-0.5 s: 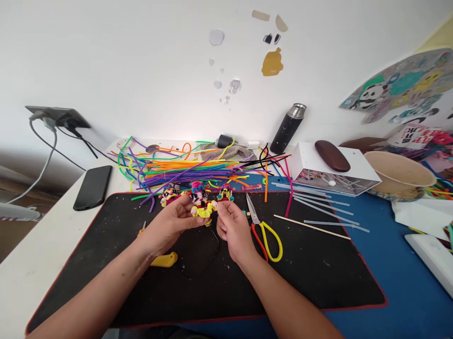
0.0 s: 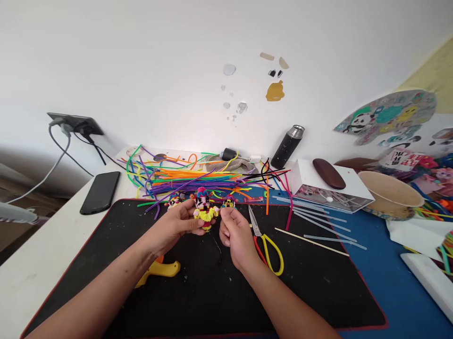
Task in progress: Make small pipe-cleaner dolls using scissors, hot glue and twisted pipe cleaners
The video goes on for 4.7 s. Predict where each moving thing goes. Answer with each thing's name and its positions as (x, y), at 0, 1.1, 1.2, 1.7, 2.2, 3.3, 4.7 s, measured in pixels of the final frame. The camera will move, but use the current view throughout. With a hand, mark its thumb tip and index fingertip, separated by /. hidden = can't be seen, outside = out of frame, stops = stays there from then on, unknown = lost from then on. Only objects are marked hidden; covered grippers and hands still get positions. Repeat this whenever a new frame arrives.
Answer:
pipe-cleaner doll in yellow outfit: (205, 210) (208, 194) (208, 197) (197, 191) (203, 200) (201, 200) (215, 220)
left hand: (208, 222)/(206, 206) (210, 202)/(207, 190) (211, 205)/(208, 194) (204, 200)/(199, 187) (213, 207)/(203, 197) (208, 204)/(201, 199) (213, 236)/(221, 207)
right hand: (222, 207)/(221, 216) (222, 203)/(221, 203) (219, 207)/(218, 206) (213, 215)/(213, 222) (204, 224)/(209, 213) (201, 231)/(200, 233) (228, 204)/(223, 215)

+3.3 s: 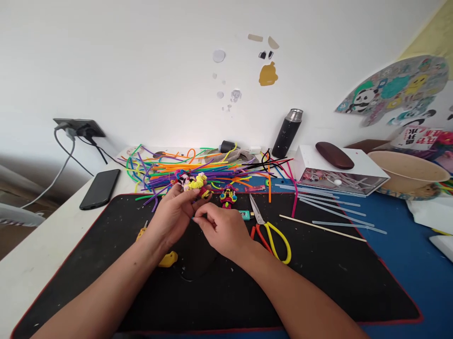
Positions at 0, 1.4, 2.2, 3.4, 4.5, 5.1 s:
pipe-cleaner doll in yellow outfit: (195, 183) (209, 202) (220, 198) (225, 196) (216, 204) (215, 207)
left hand: (202, 187)/(195, 183) (207, 217)/(217, 190) (212, 228)/(224, 202) (164, 165)/(166, 167) (207, 215)/(207, 201) (207, 213)/(213, 210)
right hand: (197, 218)/(197, 220) (222, 183)/(219, 199) (225, 180)/(226, 193) (226, 181)/(231, 191) (215, 189)/(223, 198) (212, 192)/(220, 199)

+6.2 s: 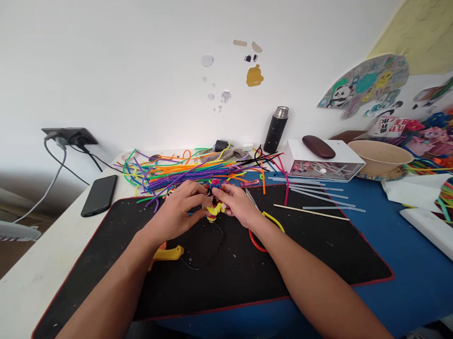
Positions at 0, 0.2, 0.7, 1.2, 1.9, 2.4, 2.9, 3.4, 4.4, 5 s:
left hand: (209, 208)/(212, 208) (208, 207)/(210, 209) (209, 208)/(211, 209) (208, 208)/(211, 210) (208, 207)/(212, 206) (206, 205)/(206, 207) (210, 211)/(209, 208) (204, 233)/(212, 207) unknown

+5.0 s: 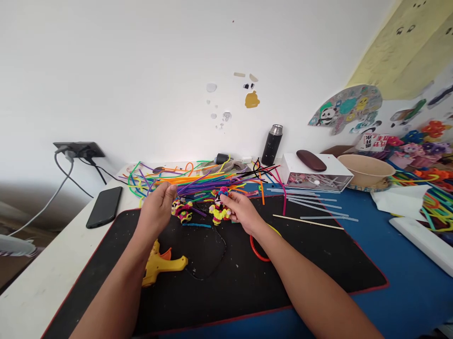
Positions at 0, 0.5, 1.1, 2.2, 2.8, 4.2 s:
left hand: (175, 185)/(172, 200) (186, 194)/(186, 195) (226, 214)/(216, 228) (221, 208)/(210, 222) (219, 212)/(206, 226) (219, 212)/(203, 228)
right hand: (219, 194)/(225, 203) (225, 188)/(230, 198) (228, 185)/(231, 196) (221, 190)/(226, 197) (219, 194)/(222, 198) (218, 194)/(221, 200)

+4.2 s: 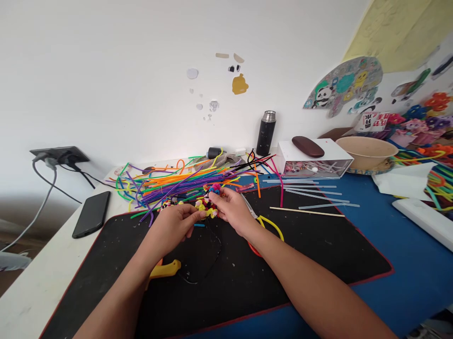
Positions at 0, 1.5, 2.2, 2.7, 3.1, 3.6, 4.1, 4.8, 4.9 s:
pipe-cleaner doll in yellow outfit: (209, 202) (207, 213) (201, 224) (188, 211) (182, 205) (188, 206) (185, 211) (187, 199) (188, 199)
left hand: (209, 211)/(194, 229) (202, 205)/(205, 199) (201, 206)/(203, 207) (183, 193)/(183, 197) (172, 188)/(173, 194) (177, 189)/(182, 190) (181, 191)/(185, 194) (184, 177)/(188, 177) (185, 176)/(190, 177)
right hand: (207, 191)/(213, 197) (202, 198)/(209, 204) (195, 208)/(202, 213) (201, 200)/(204, 211) (191, 216)/(195, 215) (189, 221)/(195, 220) (187, 224)/(194, 222) (202, 202)/(204, 207) (202, 201)/(204, 206)

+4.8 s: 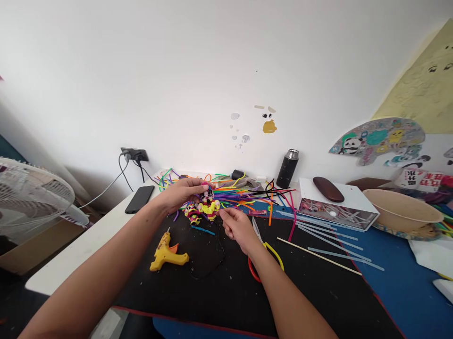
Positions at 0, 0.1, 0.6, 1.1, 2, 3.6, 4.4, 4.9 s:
pipe-cleaner doll in yellow outfit: (209, 204) (210, 205) (211, 200) (209, 195) (213, 204) hidden hidden (197, 168)
right hand: (219, 210)/(218, 216) (219, 210)/(219, 215) (220, 209)/(220, 216) (221, 209)/(218, 216) (215, 214)/(216, 216) (209, 220)/(208, 225) (198, 236)/(197, 240) (195, 249)/(193, 247)

